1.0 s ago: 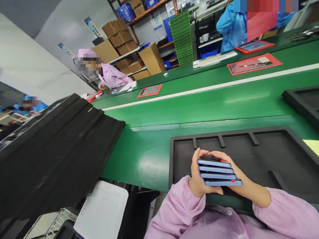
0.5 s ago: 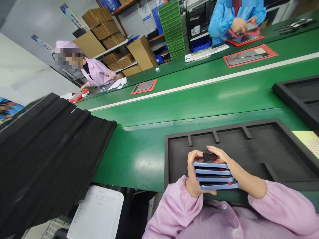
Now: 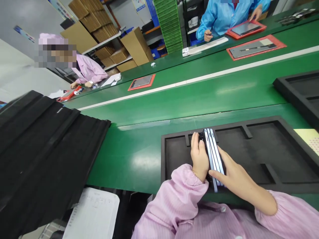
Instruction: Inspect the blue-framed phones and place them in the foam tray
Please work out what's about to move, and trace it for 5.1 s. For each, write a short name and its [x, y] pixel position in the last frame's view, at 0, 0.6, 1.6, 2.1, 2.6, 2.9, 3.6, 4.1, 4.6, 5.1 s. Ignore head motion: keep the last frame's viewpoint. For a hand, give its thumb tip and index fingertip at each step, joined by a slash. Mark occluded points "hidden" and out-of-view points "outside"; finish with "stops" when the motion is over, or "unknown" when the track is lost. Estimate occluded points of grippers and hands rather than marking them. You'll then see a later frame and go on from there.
blue-framed phone: [218, 158] [212, 159] [226, 185] [230, 210] [233, 216] [232, 213] [232, 213] [230, 209] [227, 205] [199, 160]
blue-framed phone: [215, 159] [210, 159] [221, 178] [225, 202] [228, 209] [227, 206] [227, 205] [225, 202] [224, 198] [202, 158]
blue-framed phone: [213, 159] [207, 159] [218, 173] [223, 195] [225, 201] [224, 199] [224, 198] [222, 195] [222, 190] [206, 155]
blue-framed phone: [210, 161] [204, 160] [216, 165] [217, 181] [218, 184] [218, 183] [217, 183] [215, 181] [217, 176] [211, 153]
left hand: [199, 138]/[199, 133] [200, 125]/[206, 129] [218, 204]/[206, 155] [218, 197]/[212, 178] [218, 197]/[216, 183] [219, 200]/[215, 182] [222, 210]/[214, 182] [220, 210]/[213, 180] [217, 190]/[213, 170] [213, 159]/[211, 162]
right hand: [212, 167]/[213, 145] [219, 161]/[211, 149] [221, 184]/[221, 164] [229, 214]/[225, 186] [231, 220]/[226, 190] [230, 216]/[226, 189] [228, 213]/[226, 187] [224, 209]/[223, 185] [228, 212]/[225, 182] [241, 158]/[221, 145]

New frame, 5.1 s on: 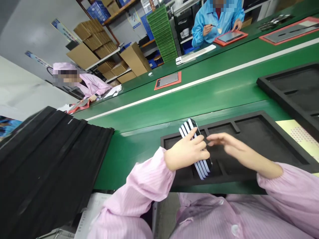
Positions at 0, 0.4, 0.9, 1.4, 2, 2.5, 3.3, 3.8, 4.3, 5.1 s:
blue-framed phone: [191, 154] [194, 156] [192, 156] [192, 154] [192, 156] [193, 155] [203, 159] [245, 194] [240, 187] [265, 152]
blue-framed phone: [193, 152] [197, 155] [197, 155] [196, 153] [197, 156] [197, 154] [215, 158] [214, 175] [207, 155] [226, 180]
blue-framed phone: [196, 149] [200, 154] [201, 155] [201, 153] [201, 156] [201, 154] hidden hidden hidden hidden
blue-framed phone: [200, 147] [203, 153] [205, 154] [205, 153] [205, 155] [206, 153] hidden hidden hidden hidden
left hand: [202, 152]/[201, 155] [189, 147]/[193, 135] [192, 139]/[191, 130] [193, 142]/[191, 130] [194, 140]/[192, 132] [195, 146]/[193, 128] [200, 162]/[191, 145] [244, 206]/[236, 175] [225, 171]/[228, 167] [216, 166]/[215, 163]
right hand: [221, 147]/[209, 139] [197, 132]/[194, 130] [197, 134]/[194, 132] [198, 137]/[194, 132] [196, 140]/[194, 133] [198, 143]/[194, 131] [203, 145]/[204, 127] [235, 146]/[230, 148] [273, 224]/[248, 219] [262, 135]/[254, 132]

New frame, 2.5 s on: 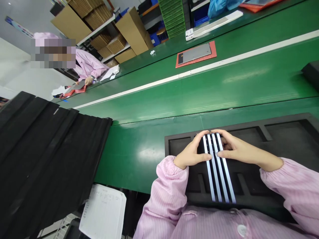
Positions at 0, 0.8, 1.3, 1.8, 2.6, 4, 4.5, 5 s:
blue-framed phone: [209, 168] [229, 184] outside outside outside outside stops
blue-framed phone: [214, 167] [245, 183] [256, 224] [251, 197] [264, 221] outside [305, 191] [255, 146]
blue-framed phone: [220, 167] hidden hidden hidden hidden hidden [260, 233] outside
blue-framed phone: [226, 167] hidden hidden hidden hidden hidden [209, 157] [242, 188]
left hand: [214, 157]/[209, 131] [224, 188]/[207, 156] outside/[288, 224] outside/[281, 217] [251, 199]/[241, 186] [264, 201]/[267, 188] [240, 197]/[231, 178] outside/[266, 201]
right hand: [216, 153]/[209, 133] [232, 165]/[227, 132] outside/[314, 208] unknown

